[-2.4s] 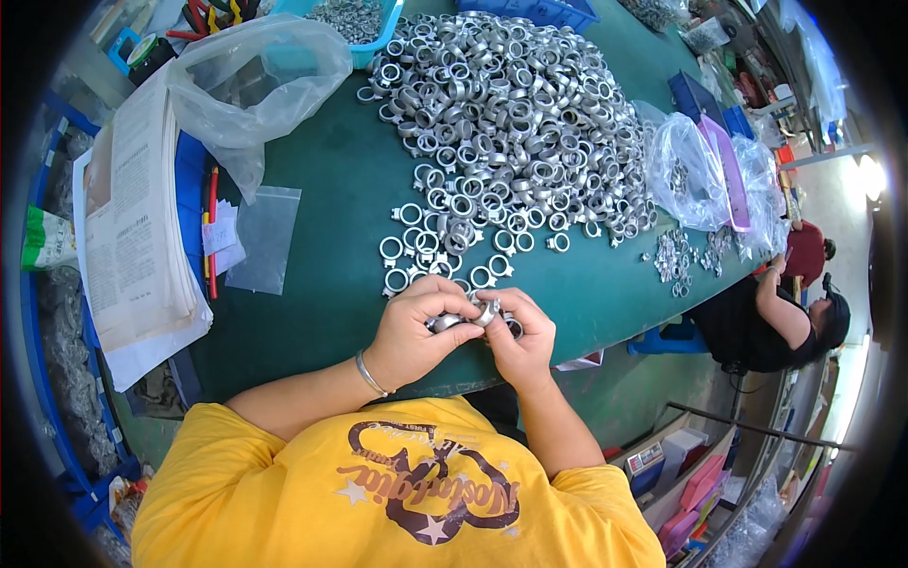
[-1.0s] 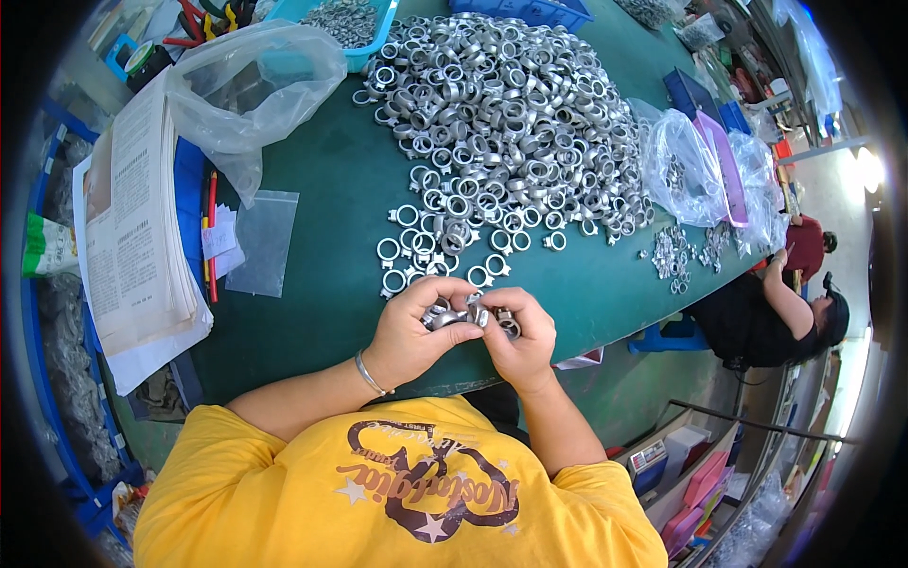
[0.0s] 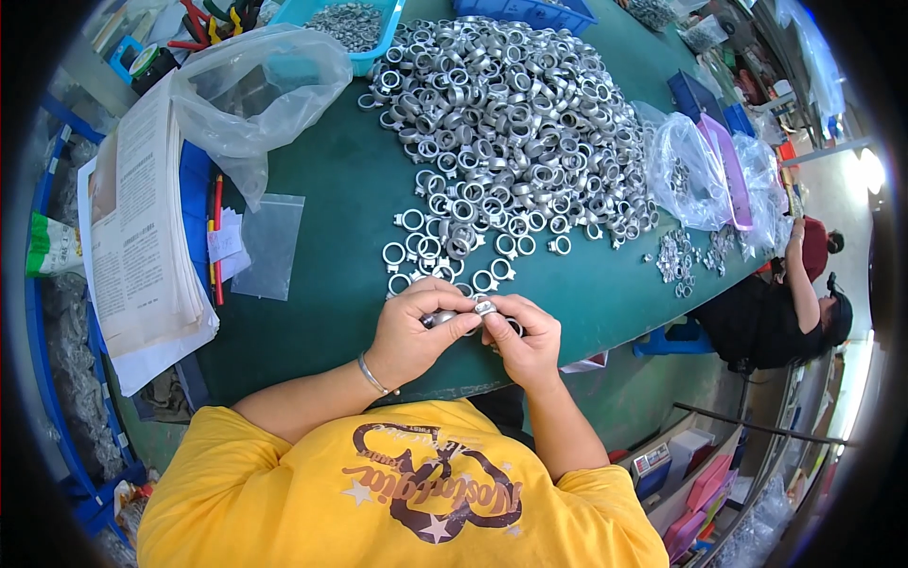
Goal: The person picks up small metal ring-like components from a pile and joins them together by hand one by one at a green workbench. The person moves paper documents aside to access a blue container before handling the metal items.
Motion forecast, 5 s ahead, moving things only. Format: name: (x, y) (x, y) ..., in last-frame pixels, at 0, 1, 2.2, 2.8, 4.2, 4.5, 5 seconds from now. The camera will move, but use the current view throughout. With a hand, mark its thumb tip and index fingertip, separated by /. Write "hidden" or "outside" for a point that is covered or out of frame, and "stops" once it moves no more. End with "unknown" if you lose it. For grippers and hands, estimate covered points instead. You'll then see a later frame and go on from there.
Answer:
silver metal ring: (562, 246) (562, 246) (562, 246) (567, 251) (488, 318) stops
left hand: (473, 322)/(472, 307) (476, 345)/(468, 335) (441, 300)/(436, 298) (455, 306)/(450, 303) (476, 335)/(477, 325) (470, 318)/(473, 304) (468, 318)/(475, 307)
right hand: (486, 316)/(481, 302) (476, 298)/(440, 300) (559, 319)/(555, 322) (563, 264)/(566, 254) (494, 319)/(484, 307) (489, 326)/(490, 311) (482, 334)/(485, 319)

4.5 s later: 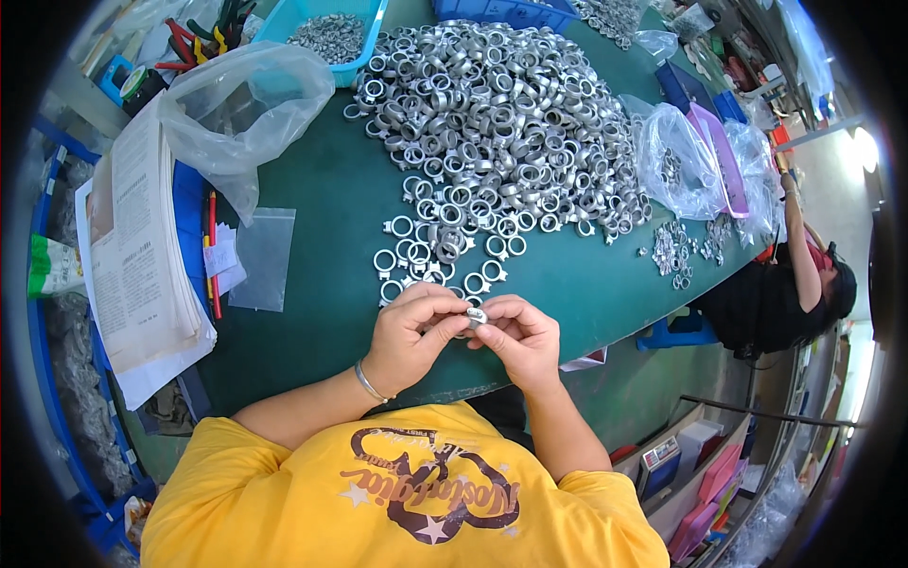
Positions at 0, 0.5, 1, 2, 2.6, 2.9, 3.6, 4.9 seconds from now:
silver metal ring: (477, 317) (473, 319) (577, 247) hidden hidden hidden hidden hidden
silver metal ring: (492, 270) (492, 270) (492, 270) (477, 314) (472, 315) (474, 318) (478, 324) (480, 328)
left hand: (463, 321)/(465, 307) (461, 321)/(467, 309) (456, 318)/(460, 306) (467, 329)/(468, 295) (466, 335)/(469, 300) (462, 328)/(465, 306) (468, 338)/(467, 320) (471, 338)/(472, 322)
right hand: (482, 328)/(483, 313) (475, 337)/(478, 322) (586, 246)/(584, 238) (484, 308)/(486, 299) (467, 332)/(481, 320) (472, 332)/(485, 318) (480, 320)/(474, 314) (480, 323)/(487, 312)

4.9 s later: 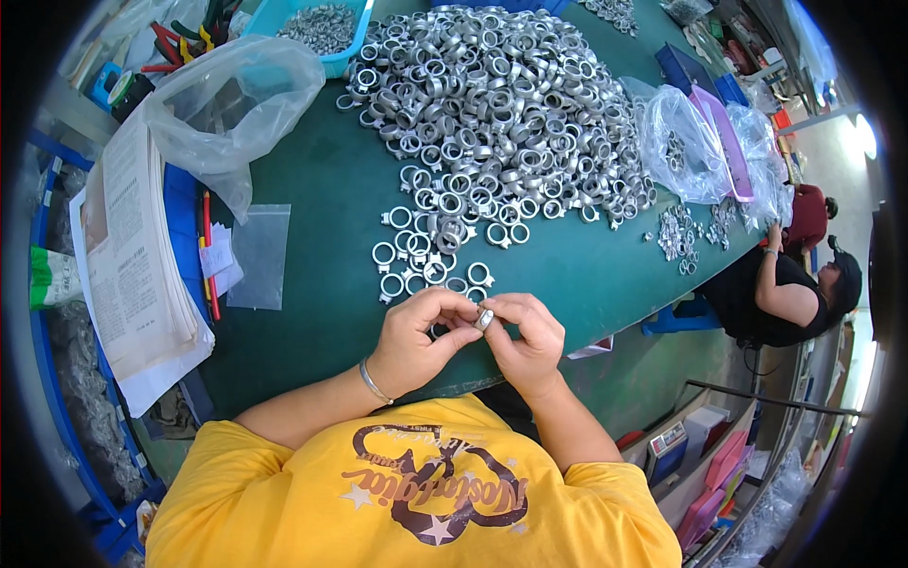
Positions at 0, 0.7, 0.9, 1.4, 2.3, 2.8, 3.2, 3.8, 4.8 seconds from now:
silver metal ring: (484, 319) (478, 310) (478, 313) (479, 312) (431, 293) (433, 297) (433, 297) (431, 302) hidden
silver metal ring: (478, 273) (478, 273) (478, 273) (478, 273) (483, 265) (493, 283) (500, 287) (503, 286) (456, 286)
left hand: (475, 330)/(475, 314) (461, 312)/(470, 302) (460, 311)/(471, 302) (461, 313)/(471, 304) (446, 299)/(450, 273) (447, 302)/(450, 278) (448, 301)/(453, 283) (457, 308)/(458, 291) (411, 288)/(411, 279)
right hand: (483, 314)/(490, 303) (477, 323)/(492, 308) (477, 323)/(492, 310) (476, 326)/(493, 313) (487, 265)/(487, 253) (497, 278)/(491, 265) (501, 286)/(492, 279) (507, 285)/(490, 301) (462, 282)/(467, 274)

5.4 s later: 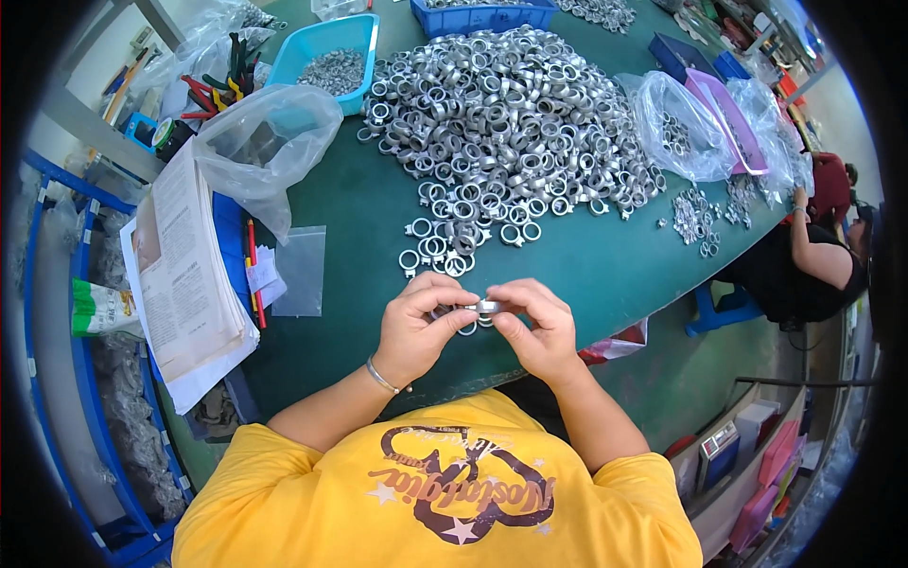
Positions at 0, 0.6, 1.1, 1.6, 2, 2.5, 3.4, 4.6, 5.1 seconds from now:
silver metal ring: (487, 307) (485, 309) (423, 304) hidden hidden hidden hidden hidden hidden
silver metal ring: (485, 319) (485, 319) (485, 319) (494, 318) (492, 320) (494, 325) (441, 319) hidden hidden
silver metal ring: hidden hidden (502, 295) (502, 295) (502, 295) (502, 295) (497, 295) (485, 314) (484, 316)
left hand: (472, 315)/(472, 299) (477, 325)/(474, 315) (449, 293)/(447, 291) (476, 318)/(473, 313) (490, 341)/(485, 329) unknown
right hand: (491, 314)/(500, 292) (497, 319)/(496, 304) (515, 304)/(518, 304) (500, 316)/(500, 314) (504, 314)/(502, 307) (521, 294)/(496, 316) (505, 292)/(504, 283) (491, 321)/(489, 305) (495, 317)/(493, 304)

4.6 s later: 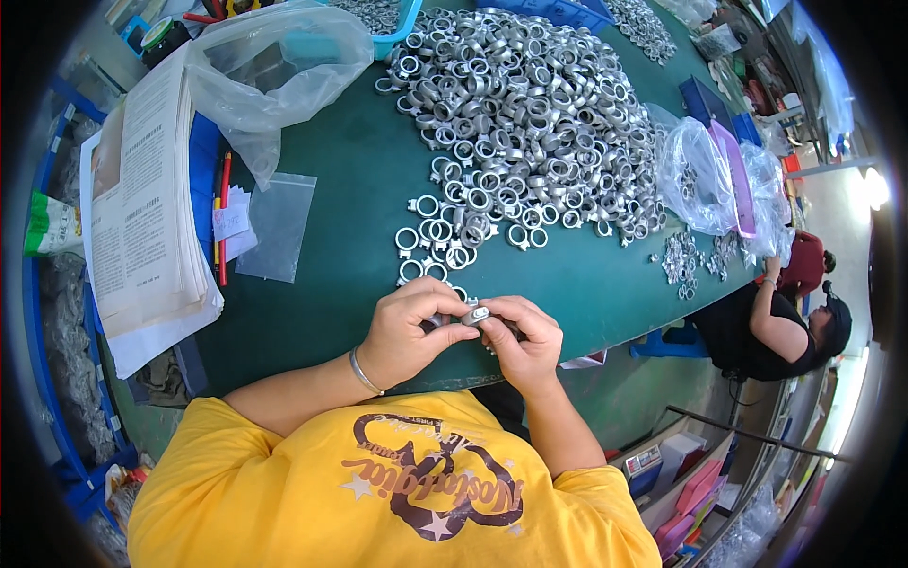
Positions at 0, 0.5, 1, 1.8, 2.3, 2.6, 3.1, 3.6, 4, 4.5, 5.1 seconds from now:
silver metal ring: (477, 315) (476, 316) (668, 218) hidden hidden hidden hidden hidden hidden hidden hidden
silver metal ring: hidden hidden (473, 315) (471, 307) (485, 324) (485, 321) (478, 317) (478, 316) (474, 301) (436, 281) (452, 297)
left hand: (471, 332)/(467, 312) (468, 331)/(465, 313) (455, 311)/(449, 302) (444, 297)/(440, 292) (448, 296)/(447, 285) (460, 309)/(458, 303) (470, 336)/(467, 324) (463, 324)/(464, 314) (460, 308)/(459, 296) (438, 275)/(442, 273) (447, 294)/(453, 306)
right hand: (480, 322)/(483, 306) (486, 320)/(488, 307) (679, 203)/(680, 198) (461, 312)/(468, 295) (489, 319)/(496, 312) (485, 321)/(478, 319) (498, 303)/(479, 297) (478, 333)/(479, 302) (484, 320)/(495, 298) (475, 291)/(477, 279) (453, 314)/(466, 300)

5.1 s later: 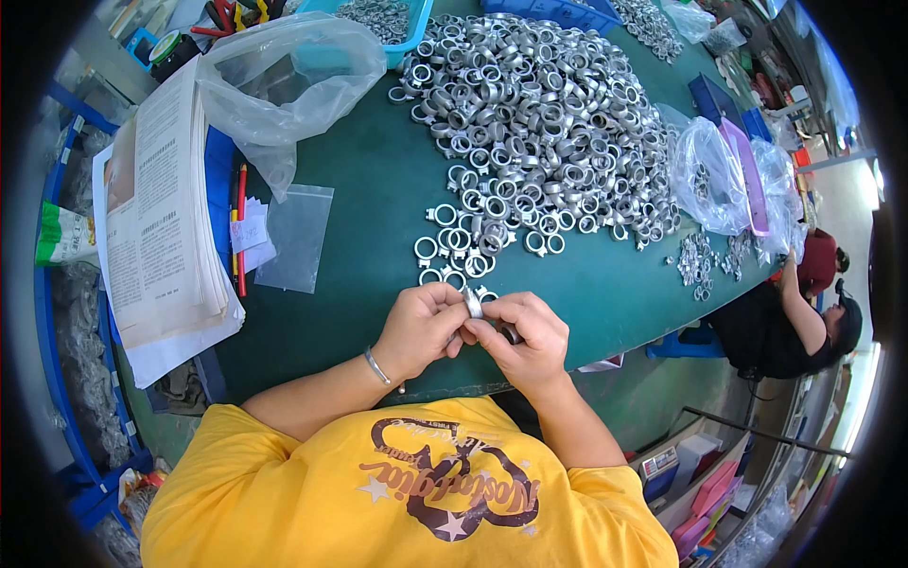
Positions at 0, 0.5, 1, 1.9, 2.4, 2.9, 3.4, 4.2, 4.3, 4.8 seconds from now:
silver metal ring: (472, 305) (490, 314) (494, 318) hidden hidden hidden hidden hidden hidden hidden
silver metal ring: (488, 300) (488, 300) (488, 300) (496, 305) (492, 316) (500, 312) (440, 280) hidden hidden hidden
silver metal ring: hidden (474, 266) (474, 266) (474, 266) (474, 266) (474, 266) (474, 266) (491, 309) (489, 308) (494, 315)
left hand: (466, 302)/(472, 313) (483, 326)/(479, 316) (484, 333)/(481, 323) (471, 302)/(471, 303) (484, 335)/(482, 323) (477, 317)/(475, 304) (444, 286)/(453, 264) (482, 327)/(478, 315) (483, 328)/(479, 315) (486, 332)/(485, 320)
right hand: (473, 322)/(486, 308) (496, 311)/(494, 296) (496, 314)/(493, 300) (498, 302)/(490, 300) (507, 304)/(500, 294) (497, 329)/(508, 297) (493, 272)/(501, 269) (496, 303)/(490, 287) (504, 298)/(491, 291) (504, 308)/(490, 301)

